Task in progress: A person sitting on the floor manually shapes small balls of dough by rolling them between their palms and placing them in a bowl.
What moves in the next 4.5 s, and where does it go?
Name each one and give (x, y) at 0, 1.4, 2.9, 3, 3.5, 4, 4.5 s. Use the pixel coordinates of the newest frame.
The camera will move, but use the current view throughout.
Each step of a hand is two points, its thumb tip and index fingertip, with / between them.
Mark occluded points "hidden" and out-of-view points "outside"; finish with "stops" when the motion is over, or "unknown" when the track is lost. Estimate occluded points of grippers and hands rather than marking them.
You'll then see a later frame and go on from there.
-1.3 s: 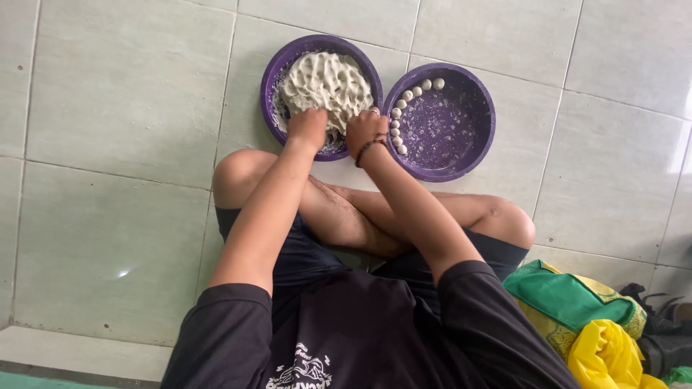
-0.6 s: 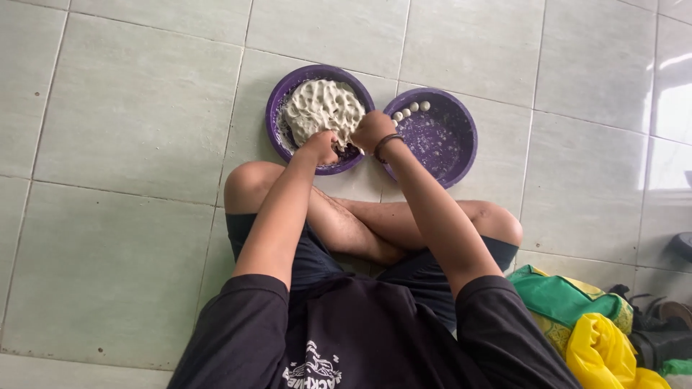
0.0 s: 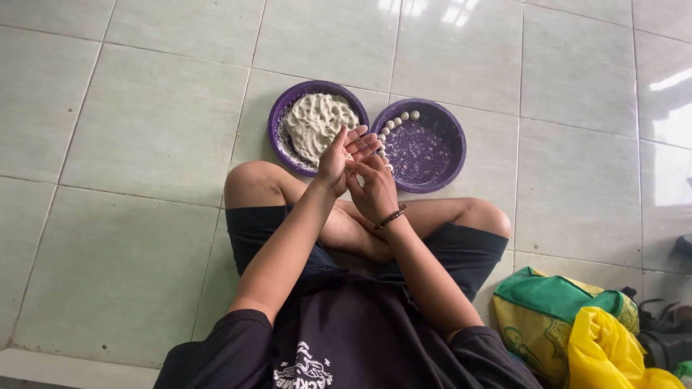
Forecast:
small dough ball: (349, 160) hidden (412, 234) (401, 216) stops
left hand: (341, 124)/(364, 127) (380, 147)/(408, 137) (380, 205)/(401, 154) (373, 202)/(394, 149) (379, 211)/(397, 141) (383, 198)/(397, 133) (389, 209)/(406, 145)
right hand: (352, 176)/(346, 166) (392, 191)/(432, 143) (439, 223)/(454, 144) (419, 230)/(428, 156) (424, 204)/(436, 137) (392, 207)/(416, 158) (395, 211)/(418, 162)

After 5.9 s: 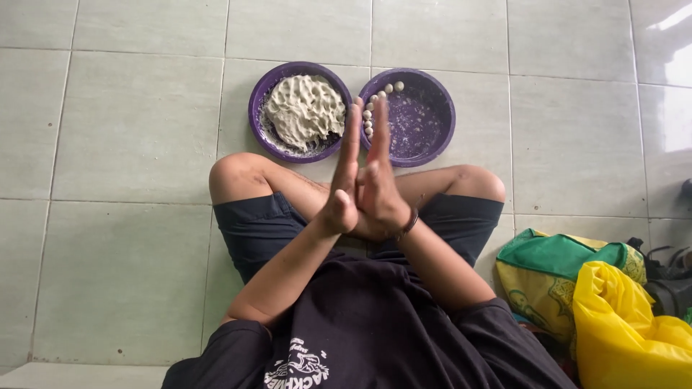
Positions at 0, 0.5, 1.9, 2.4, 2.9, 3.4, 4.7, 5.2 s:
left hand: (348, 196)/(357, 109) (348, 198)/(363, 113) (341, 204)/(357, 118) (348, 206)/(359, 117) (348, 205)/(359, 121) (359, 204)/(363, 136) (341, 200)/(351, 112) (338, 189)/(347, 114)

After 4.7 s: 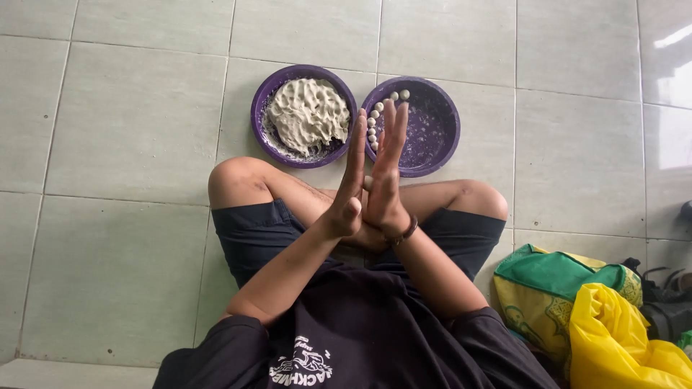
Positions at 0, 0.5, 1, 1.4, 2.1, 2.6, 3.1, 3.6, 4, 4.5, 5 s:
small dough ball: (368, 183) (358, 186) (351, 188) (373, 155) (412, 98) stops
small dough ball: hidden hidden hidden hidden hidden hidden hidden (335, 129) (331, 152) (345, 155) hidden
left hand: (349, 211)/(361, 119) (346, 199)/(356, 120) (302, 152)/(351, 123) (309, 126)/(329, 124) (301, 153)/(301, 153) (308, 159)/(313, 147) (323, 184)/(316, 148) (324, 145)/(324, 132) (317, 110)/(347, 113) (326, 118)/(361, 108) (335, 144)/(368, 116)

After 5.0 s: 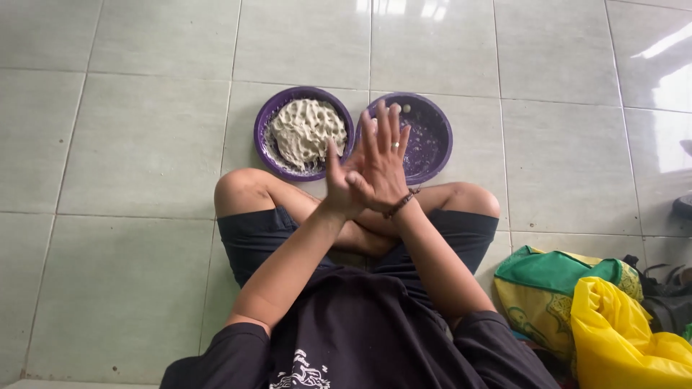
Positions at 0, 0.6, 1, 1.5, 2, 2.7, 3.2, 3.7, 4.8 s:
left hand: (331, 147)/(362, 121) (344, 172)/(372, 116) (357, 215)/(372, 131) (345, 237)/(370, 143) (357, 230)/(371, 141) (359, 239)/(367, 149) (357, 217)/(362, 140) (361, 230)/(373, 141) (353, 209)/(361, 125)
right hand: (341, 185)/(359, 118) (383, 173)/(400, 106) unknown

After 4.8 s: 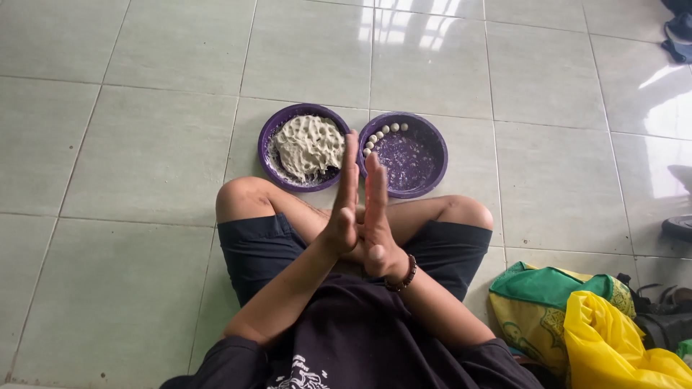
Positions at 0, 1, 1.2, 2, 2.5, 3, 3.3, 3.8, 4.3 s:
left hand: (347, 212)/(357, 136) (357, 252)/(367, 155) (333, 243)/(349, 149) (343, 216)/(361, 155) (348, 205)/(359, 152) (357, 221)/(361, 158) (354, 227)/(361, 156) (350, 237)/(354, 154) (342, 236)/(355, 151)

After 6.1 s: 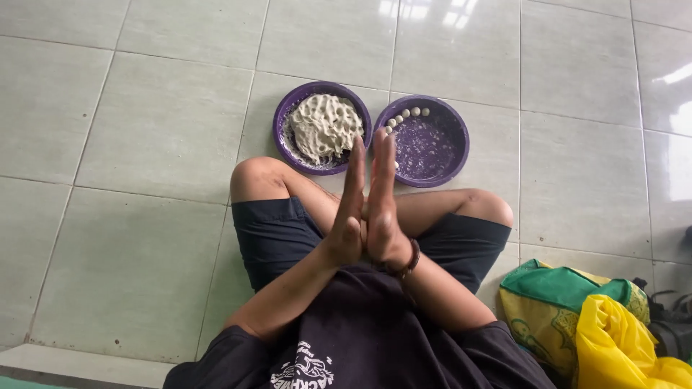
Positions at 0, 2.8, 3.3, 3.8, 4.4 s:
right hand: (379, 218)/(390, 151) (389, 220)/(405, 161) (396, 205)/(417, 138) (382, 248)/(401, 161) (408, 266)/(424, 163)

